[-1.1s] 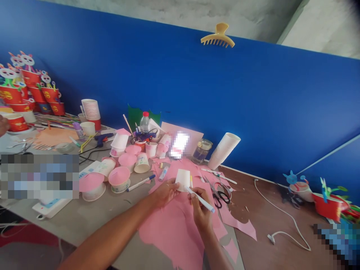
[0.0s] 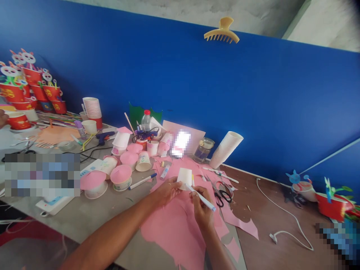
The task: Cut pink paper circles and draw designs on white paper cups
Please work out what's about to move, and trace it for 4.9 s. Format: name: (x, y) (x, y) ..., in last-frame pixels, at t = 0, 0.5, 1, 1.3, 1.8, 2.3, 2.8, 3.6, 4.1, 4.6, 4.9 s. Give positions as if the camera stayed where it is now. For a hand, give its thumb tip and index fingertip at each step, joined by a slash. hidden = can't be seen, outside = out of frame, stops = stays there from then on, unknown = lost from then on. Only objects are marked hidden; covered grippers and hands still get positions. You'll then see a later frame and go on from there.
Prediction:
white paper cup: (185, 178) (185, 179) (185, 178) (185, 178) (185, 179) (184, 176) (183, 175) (181, 170) (190, 174) stops
white marker with light blue end: (202, 199) (201, 198) (203, 199) (203, 198) (207, 196) (207, 194) (214, 194) (213, 193) (208, 193) (200, 200) (196, 200)
left hand: (186, 182)/(187, 181) (185, 182)/(186, 181) (185, 182)/(186, 181) (185, 182)/(187, 181) (185, 181)/(187, 181) (181, 179)/(182, 178) (180, 177)/(181, 176) (177, 172)/(180, 173) (176, 174)/(176, 172) (177, 171)/(178, 178) (178, 173)/(178, 179)
right hand: (194, 192)/(193, 190) (195, 193)/(193, 195) (195, 192)/(193, 190) (195, 191)/(193, 190) (201, 188)/(198, 189) (202, 187)/(200, 190) (209, 188)/(204, 188) (208, 186)/(209, 178) (202, 188)/(205, 180) (199, 194)/(195, 191) (193, 197)/(190, 195)

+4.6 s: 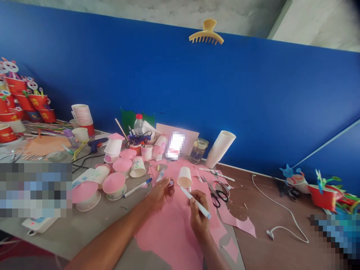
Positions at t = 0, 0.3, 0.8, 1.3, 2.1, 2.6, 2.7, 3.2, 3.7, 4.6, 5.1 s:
white paper cup: (184, 178) (184, 178) (184, 178) (184, 178) (184, 178) (184, 178) (184, 178) (184, 178) (184, 178) (169, 171) (170, 172)
white marker with light blue end: (196, 203) (192, 204) (188, 203) (186, 206) (181, 208) (183, 209) (184, 209) (182, 206) (155, 215) stops
white marker with yellow cap: (190, 191) (190, 191) (190, 191) (190, 191) (190, 191) (190, 191) (190, 191) (190, 191) (190, 191) (194, 181) (174, 196)
left hand: (171, 176)/(173, 182) (172, 178)/(173, 184) (174, 179)/(173, 185) (176, 181)/(176, 190) (177, 184)/(174, 193) (176, 186)/(174, 195) unknown
right hand: (194, 198)/(190, 194) (188, 201)/(185, 199) (185, 202)/(184, 200) (181, 201)/(176, 197) (178, 208)/(171, 208) (179, 206)/(175, 212) (179, 206)/(175, 212) (180, 204)/(172, 194) (189, 195)/(191, 188) (194, 192)/(190, 185) (196, 189)/(197, 181)

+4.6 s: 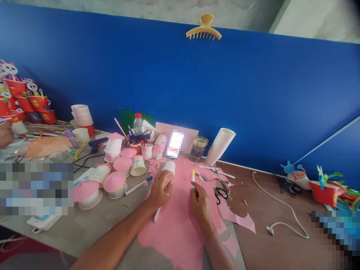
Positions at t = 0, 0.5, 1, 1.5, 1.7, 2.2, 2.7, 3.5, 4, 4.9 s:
white marker with yellow cap: (193, 178) (172, 193) stops
white marker with green cap: hidden (201, 178) (201, 178) (201, 178) (200, 182) (201, 184) (205, 185) (183, 184) (193, 189) (199, 188)
left hand: (170, 180)/(173, 174) (167, 178)/(169, 171) (168, 178)/(169, 170) (167, 179)/(169, 170) (168, 179)/(169, 171) (169, 181)/(172, 174) (169, 181)/(172, 174) (166, 175)/(170, 175) (182, 196)/(185, 198) (185, 195)/(182, 203)
right hand: (194, 189)/(190, 183) (196, 187)/(197, 178) (204, 190)/(214, 182) (206, 185)/(201, 186) (210, 192)/(202, 190) (208, 194)/(204, 191) (209, 196)/(208, 194) (194, 186)/(192, 186) (187, 191)/(184, 190) (192, 189)/(189, 193)

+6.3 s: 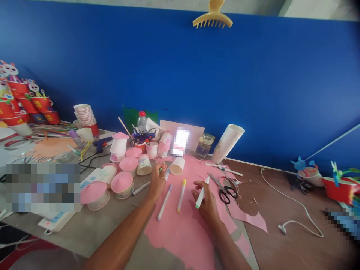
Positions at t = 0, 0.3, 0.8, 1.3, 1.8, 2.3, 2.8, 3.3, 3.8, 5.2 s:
white paper cup: (177, 166) (177, 166) (198, 174) (205, 178) (191, 191) (182, 185) (186, 189) (184, 186) (184, 188) (184, 189)
white marker with green cap: (202, 193) (204, 192) (214, 191) (221, 191) (210, 196) (203, 198) (200, 199) (213, 203) (207, 206) (207, 205)
left hand: (164, 169)/(166, 168) (167, 175)/(175, 169) (182, 183)/(191, 176) (178, 177)/(183, 179) (183, 179)/(193, 184) (180, 174)/(181, 178) (181, 175)/(187, 182) (182, 176)/(185, 183) stops
right hand: (194, 191)/(196, 185) (196, 190)/(197, 183) (209, 184)/(205, 179) (213, 185)/(210, 178) (199, 194)/(197, 186) (192, 198)/(195, 184) (190, 196)/(192, 186) (208, 194)/(199, 189) (197, 198)/(195, 198) (197, 197)/(195, 197)

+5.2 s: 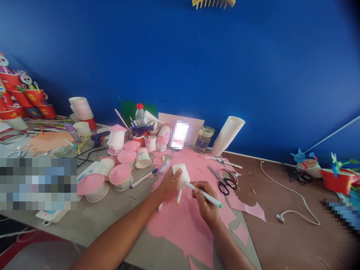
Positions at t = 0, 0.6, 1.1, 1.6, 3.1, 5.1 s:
white marker with green cap: (205, 195) (204, 193) (207, 193) (205, 194) (209, 190) (211, 188)
right hand: (196, 188)/(194, 188) (196, 187)/(194, 188) (199, 186)/(197, 187) (196, 188)/(194, 188) (201, 184)/(199, 185) (203, 182)/(201, 185)

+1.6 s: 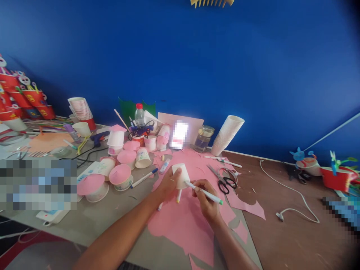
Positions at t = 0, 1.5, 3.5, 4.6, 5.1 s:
white marker with green cap: (205, 193) (209, 189) stops
right hand: (196, 187)/(194, 188) (201, 183)/(199, 185) (203, 181)/(201, 184) (201, 184)/(200, 187) (202, 182)/(200, 184)

